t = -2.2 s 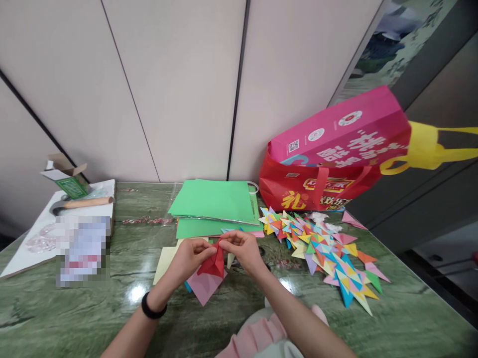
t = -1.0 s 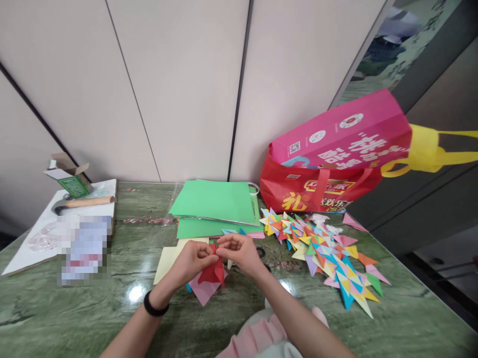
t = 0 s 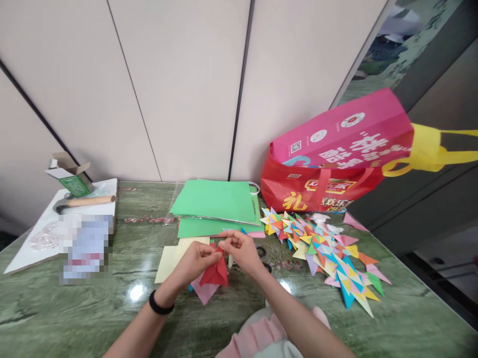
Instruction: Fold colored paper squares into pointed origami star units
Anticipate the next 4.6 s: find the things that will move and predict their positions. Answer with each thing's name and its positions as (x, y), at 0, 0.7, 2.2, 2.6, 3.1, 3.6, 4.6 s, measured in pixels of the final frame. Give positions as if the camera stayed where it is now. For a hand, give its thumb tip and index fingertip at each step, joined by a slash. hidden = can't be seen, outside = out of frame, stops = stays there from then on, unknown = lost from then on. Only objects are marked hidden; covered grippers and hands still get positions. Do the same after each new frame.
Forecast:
red origami paper: (215, 271) (216, 261) (208, 252) (199, 244) (211, 253) (213, 259) (213, 253)
left hand: (225, 253)/(213, 269) (220, 244)/(211, 262) (201, 231)/(196, 240) (194, 226)/(189, 235) (213, 240)/(212, 241) (216, 248)/(217, 232) (216, 243)/(218, 243)
right hand: (220, 244)/(219, 239) (217, 248)/(217, 248) (221, 248)/(222, 250) (220, 243)/(223, 244) (214, 253)/(218, 245) (221, 247)/(220, 237) (217, 245)/(217, 249)

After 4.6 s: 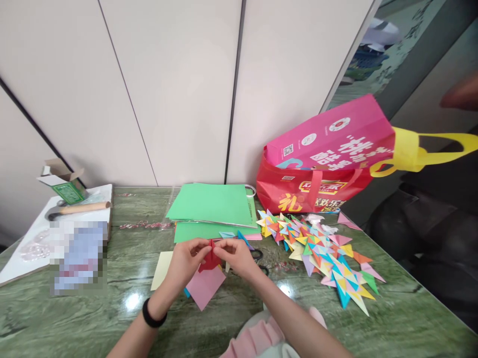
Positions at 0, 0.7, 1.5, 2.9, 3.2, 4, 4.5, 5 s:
red origami paper: (210, 258) (213, 265) (205, 253) (211, 263) (212, 261) (206, 255) (212, 263) (213, 268)
left hand: (213, 247)/(214, 247) (216, 253)/(210, 249) (206, 245)/(205, 249) (213, 246)/(212, 252) (213, 245)/(213, 252) (211, 250)/(215, 254) (218, 256)/(216, 252) (221, 256)/(220, 269)
right hand: (214, 249)/(214, 253) (211, 254)/(212, 254) (209, 248)/(208, 245) (210, 249)/(211, 246) (213, 245)/(213, 243) (216, 248)/(214, 250) (217, 249)/(220, 244) (220, 241)/(218, 239)

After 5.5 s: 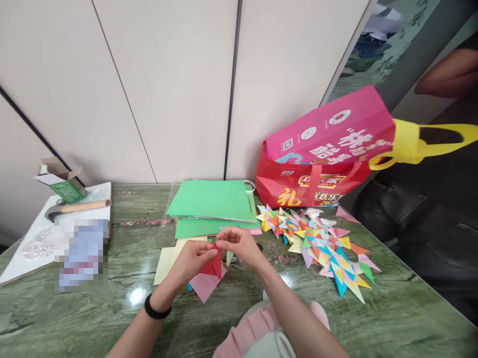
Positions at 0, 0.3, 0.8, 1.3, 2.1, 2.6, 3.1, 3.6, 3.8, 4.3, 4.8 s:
red origami paper: (214, 264) (212, 256) (207, 258) (211, 261) (210, 258) (208, 253) (208, 255) (209, 251) (211, 248) (214, 242) (218, 242)
left hand: (221, 250)/(219, 261) (217, 247)/(214, 261) (215, 250)/(211, 266) (217, 254)/(214, 269) (217, 247)/(212, 257) (214, 246)/(212, 249) (215, 251)/(210, 254) (217, 254)/(215, 252) (215, 245)/(218, 250) (221, 252)/(219, 245) (224, 254)/(217, 252)
right hand: (216, 244)/(218, 240) (214, 240)/(217, 240) (212, 249)/(213, 246) (213, 246)/(216, 248) (213, 247)/(217, 245) (214, 247)/(212, 246) (214, 256)/(213, 252) (214, 255)/(220, 247) (216, 252)/(220, 242) (216, 249)/(215, 246) (215, 247)/(218, 248)

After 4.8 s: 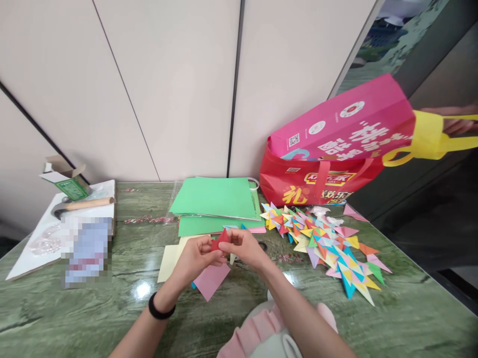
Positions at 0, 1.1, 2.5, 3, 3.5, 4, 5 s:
red origami paper: (221, 241) (229, 246) (215, 239) (213, 243) (210, 244) stops
left hand: (228, 253)/(221, 251) (240, 261)/(234, 267) (225, 258)/(225, 247) (215, 235)/(218, 242) (212, 233)/(214, 241) (210, 233)/(210, 232) (218, 241)/(218, 241)
right hand: (218, 246)/(222, 246) (218, 241)/(233, 250) (214, 247)/(216, 235) (218, 252)/(213, 235) (220, 242)/(212, 235) (223, 236)/(218, 238) (217, 243)/(217, 237)

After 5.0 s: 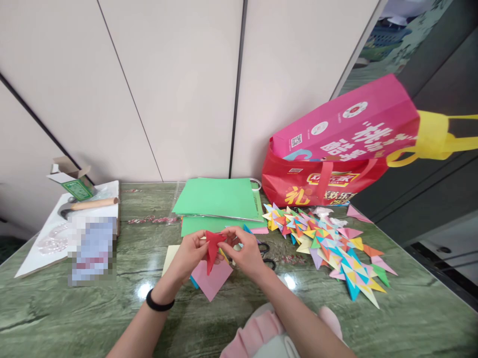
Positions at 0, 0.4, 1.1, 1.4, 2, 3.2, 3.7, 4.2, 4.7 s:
red origami paper: (213, 246) (215, 242) (215, 239) (216, 240) (212, 229) (211, 234) stops
left hand: (221, 241)/(221, 241) (215, 237)/(218, 230) (218, 238)/(215, 220) (219, 238)/(220, 225) (216, 237)/(210, 226) (217, 240)/(211, 238) (219, 241)/(212, 239) (219, 242)/(214, 239) (221, 244)/(219, 242)
right hand: (220, 243)/(220, 237) (224, 238)/(223, 237) (224, 239)/(220, 236) (224, 236)/(222, 234) (227, 233)/(226, 234) (223, 236)/(223, 241) (222, 240)/(222, 242) stops

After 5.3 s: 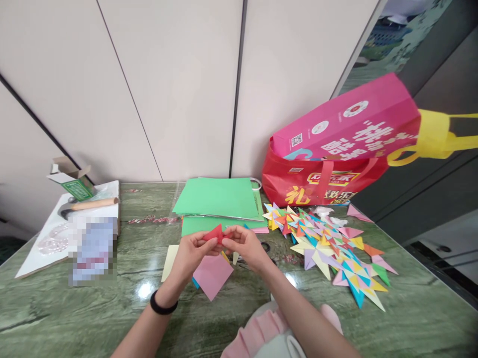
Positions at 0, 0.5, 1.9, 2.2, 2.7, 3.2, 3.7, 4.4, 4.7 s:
red origami paper: (216, 235) (217, 235) (219, 244) (218, 243) (222, 241) (214, 237) (212, 234) (248, 225) (248, 225)
left hand: (223, 240)/(222, 237) (221, 240)/(215, 224) (223, 243)/(220, 247) (222, 239)/(221, 245) (223, 238)/(222, 247) (217, 234)/(214, 245) (212, 231)/(211, 238) (206, 269)/(208, 247) (209, 257)/(210, 253)
right hand: (223, 241)/(225, 235) (223, 243)/(225, 228) (220, 247)/(223, 239) (223, 239)/(225, 239) (223, 236)/(227, 241) (218, 240)/(223, 246) (219, 239)/(222, 244) (221, 248)/(218, 246) (223, 250)/(218, 246)

